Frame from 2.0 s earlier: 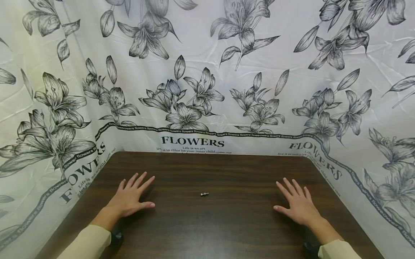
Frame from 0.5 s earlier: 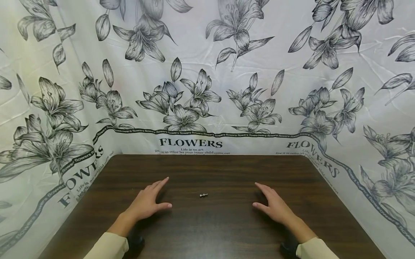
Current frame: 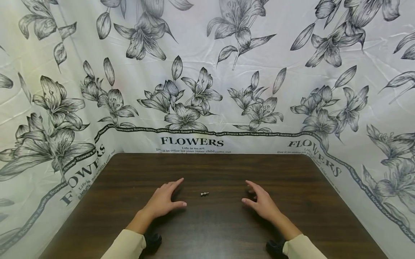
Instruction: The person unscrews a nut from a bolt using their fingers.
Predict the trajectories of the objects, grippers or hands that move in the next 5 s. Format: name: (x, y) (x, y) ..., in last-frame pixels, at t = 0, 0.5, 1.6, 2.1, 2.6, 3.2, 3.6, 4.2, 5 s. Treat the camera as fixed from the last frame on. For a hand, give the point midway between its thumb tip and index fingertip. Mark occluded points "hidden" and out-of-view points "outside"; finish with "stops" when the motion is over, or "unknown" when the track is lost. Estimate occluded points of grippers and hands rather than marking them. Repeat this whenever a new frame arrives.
small metal bolt: (205, 194) (205, 194) (205, 194) (205, 194) (205, 194) (208, 193) (209, 187) (214, 184) (215, 185)
small metal nut: (203, 194) (203, 194) (203, 194) (203, 194) (204, 194) (206, 193) (209, 187) (213, 184) (215, 185)
left hand: (180, 192) (187, 191) (197, 192) (198, 193) (199, 194) (201, 194) (204, 189) (208, 186) (211, 187)
right hand: (240, 191) (230, 191) (212, 191) (206, 191) (202, 194) (205, 194) (206, 188) (211, 188) (213, 188)

